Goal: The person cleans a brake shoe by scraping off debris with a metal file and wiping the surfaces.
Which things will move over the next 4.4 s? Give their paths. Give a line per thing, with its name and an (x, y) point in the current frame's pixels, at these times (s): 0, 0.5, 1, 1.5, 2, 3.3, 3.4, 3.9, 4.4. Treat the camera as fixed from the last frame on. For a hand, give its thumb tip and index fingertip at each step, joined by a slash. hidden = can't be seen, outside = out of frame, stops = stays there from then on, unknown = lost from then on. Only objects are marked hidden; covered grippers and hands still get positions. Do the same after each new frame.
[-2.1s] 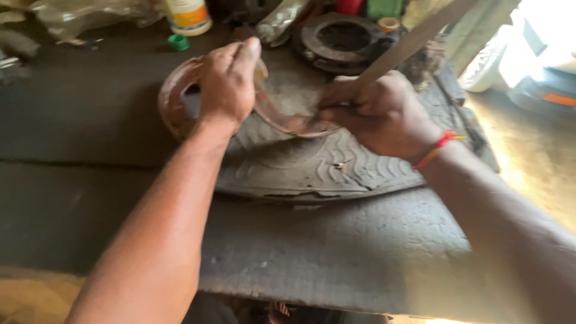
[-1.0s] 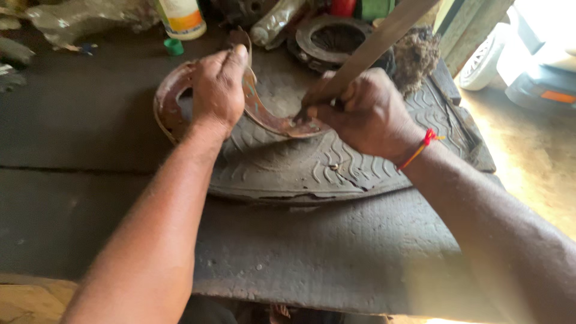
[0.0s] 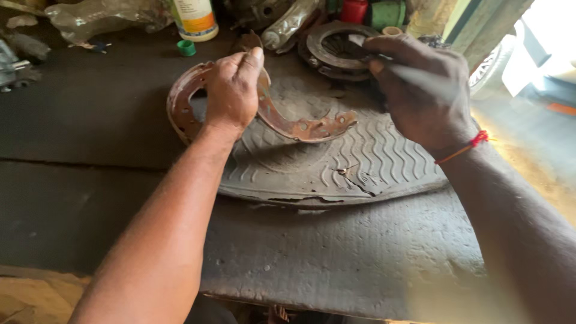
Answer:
rusty curved brake shoe: (283, 126) (282, 125) (280, 124) (281, 123) (279, 121) (279, 125) (270, 121) (277, 115) (290, 125)
long flat metal blade: (428, 83) (327, 150) (391, 135) (468, 118) (442, 125) (427, 121) (397, 122) (463, 126) (434, 149)
left hand: (256, 47)/(253, 74) (256, 46)/(256, 76) (252, 50)/(253, 76) (255, 52)/(254, 80) (252, 49)/(250, 80) (255, 47)/(261, 75) (255, 44)/(260, 75) (251, 43)/(254, 71) (291, 72)/(286, 101)
right hand: (368, 55)/(373, 57) (347, 81)/(348, 62) (417, 44)/outside (353, 136)/(343, 124) (323, 139)/(309, 130) (313, 140)/(294, 129) (308, 142)/(286, 128) (336, 125)/(324, 102) (330, 131)/(326, 122)

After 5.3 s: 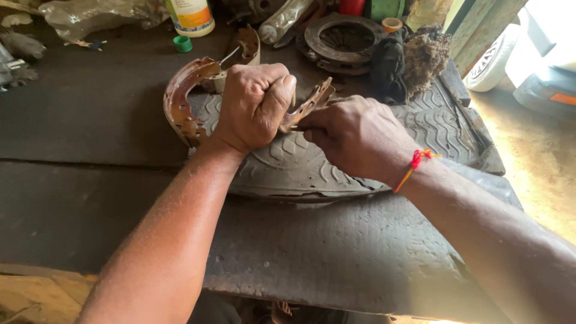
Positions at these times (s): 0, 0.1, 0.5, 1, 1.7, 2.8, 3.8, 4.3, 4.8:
rusty curved brake shoe: (287, 123) (287, 124) (287, 123) (286, 121) (294, 120) (302, 115) (305, 111) stops
long flat metal blade: (423, 160) (422, 150) (424, 155) (405, 155) (410, 154) (420, 153) (427, 153) (430, 153) (418, 148)
left hand: (290, 76)/(282, 101) (290, 78)/(279, 103) (287, 75)/(281, 100) (286, 72)/(277, 99) (292, 77)/(276, 98) (295, 80)/(281, 100) (299, 87)/(288, 103) (303, 164)/(298, 106) (297, 168)/(292, 90)
right hand: (311, 131)/(301, 123) (312, 129)/(305, 123) (308, 132)/(302, 123) (306, 135)/(305, 130) (316, 129)/(316, 116) (318, 108)/(328, 97) (313, 122)/(309, 116) (319, 116)/(319, 108) (319, 124)/(305, 112)

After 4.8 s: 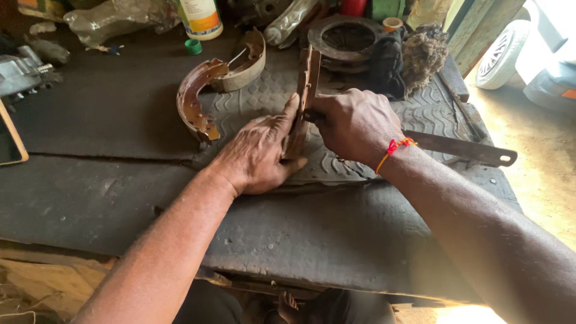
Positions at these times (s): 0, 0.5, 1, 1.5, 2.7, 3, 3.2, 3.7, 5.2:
long flat metal blade: (411, 140) (405, 156) (401, 163) (397, 150) (395, 159) (402, 150) (402, 138) hidden (401, 109)
left hand: (299, 162)/(292, 88) (300, 164)/(290, 92) (302, 165)/(288, 96) (304, 163)/(293, 95) (304, 164)/(295, 101) (305, 163)/(296, 100) (308, 168)/(296, 99) (305, 164)/(292, 100) (307, 165)/(291, 104)
right hand: (318, 119)/(304, 109) (307, 135)/(302, 129) (313, 139)/(305, 132) (308, 136)/(306, 133) (304, 146)/(300, 137) (311, 138)/(307, 131) (315, 111)/(313, 105) (318, 150)/(313, 140) (311, 143)/(308, 140)

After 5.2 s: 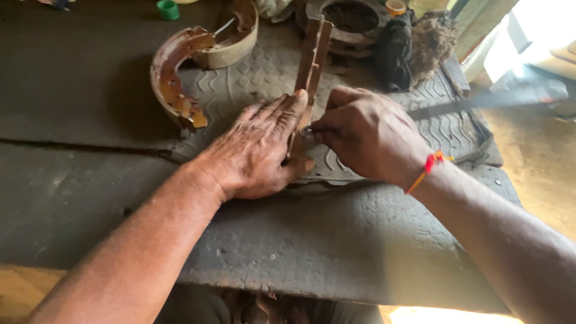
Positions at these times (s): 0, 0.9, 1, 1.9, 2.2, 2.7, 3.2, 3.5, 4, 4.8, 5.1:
long flat metal blade: (432, 112) (438, 99) (440, 115) (446, 126) (444, 125) (458, 124) (434, 143) (433, 143) (435, 140) (435, 145) (424, 139)
left hand: (312, 164)/(299, 91) (315, 159)/(300, 94) (310, 161)/(299, 91) (313, 165)/(300, 93) (314, 165)/(297, 89) (308, 164)/(300, 93) (307, 164)/(302, 92) (308, 167)/(303, 93) (307, 166)/(300, 92) (285, 84)/(272, 49) (312, 35)/(322, 43)
right hand: (323, 140)/(318, 135) (321, 130)/(318, 127) (320, 142)/(312, 138) (312, 143)/(316, 141) (315, 141)/(315, 140) (338, 127)/(333, 120) (324, 139)/(325, 132) (322, 136)/(320, 130) (319, 127)/(319, 120) (322, 142)/(312, 133) (314, 140)/(309, 130)

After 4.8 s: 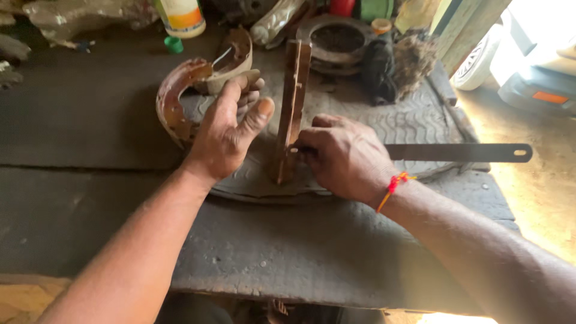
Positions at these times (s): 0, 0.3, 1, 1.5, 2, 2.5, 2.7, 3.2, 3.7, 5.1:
rusty curved brake shoe: (292, 110) (292, 114) (284, 118) stops
long flat metal blade: (412, 152) (402, 147) (394, 135) (400, 133) (400, 146) (395, 142) (401, 151) (410, 159) (410, 150) (403, 134)
left hand: (262, 107)/(254, 73) (289, 59)/(304, 62) (279, 56)/(298, 66) (286, 55)/(293, 52) (282, 53)/(294, 60) (279, 52)/(288, 46) (283, 54)/(295, 55) (285, 53)/(297, 52) (284, 55)/(296, 54) (290, 53)/(295, 54)
right hand: (307, 156)/(297, 148) (299, 154)/(294, 145) (311, 129)/(302, 118) (306, 130)/(308, 122) (302, 139)/(305, 134) (305, 142)/(305, 136) (303, 147)/(301, 142) (303, 156)/(302, 150) (310, 152)/(312, 147) (315, 121)/(314, 111)

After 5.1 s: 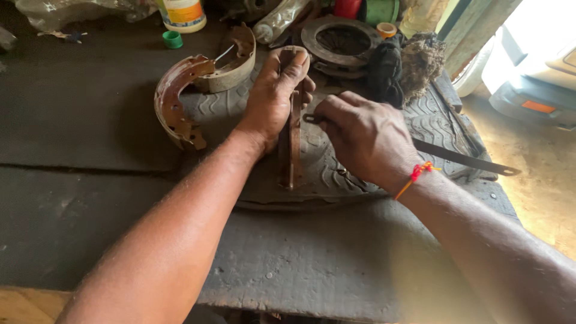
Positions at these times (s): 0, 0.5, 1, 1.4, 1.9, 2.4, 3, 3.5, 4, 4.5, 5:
rusty curved brake shoe: (292, 119) (293, 120) (293, 119) (288, 115) (296, 122) (291, 119) (294, 119) (288, 95) (275, 112) (269, 96) (243, 94)
long flat metal blade: (414, 144) (413, 149) (409, 157) (403, 155) (417, 180) (420, 158) (412, 150) (465, 133) (448, 134) (350, 168) (350, 168)
left hand: (303, 57)/(307, 58) (304, 57)/(310, 63) (302, 54)/(307, 63) (297, 55)/(300, 63) (297, 55)/(301, 56) (299, 56)/(302, 63) (301, 58)/(305, 63) (325, 64)/(317, 37) (285, 25)/(286, 13) (225, 9)/(238, 10) (202, 19)/(215, 28)
right hand: (325, 127)/(325, 117) (318, 128)/(305, 108) (311, 133)/(307, 122) (304, 133)/(304, 130) (300, 146)/(298, 143) (319, 135)/(317, 129) (313, 136)/(309, 127) (380, 83)/(373, 74) (372, 103)/(352, 88) (296, 166)/(284, 158) (430, 89)/(427, 86)

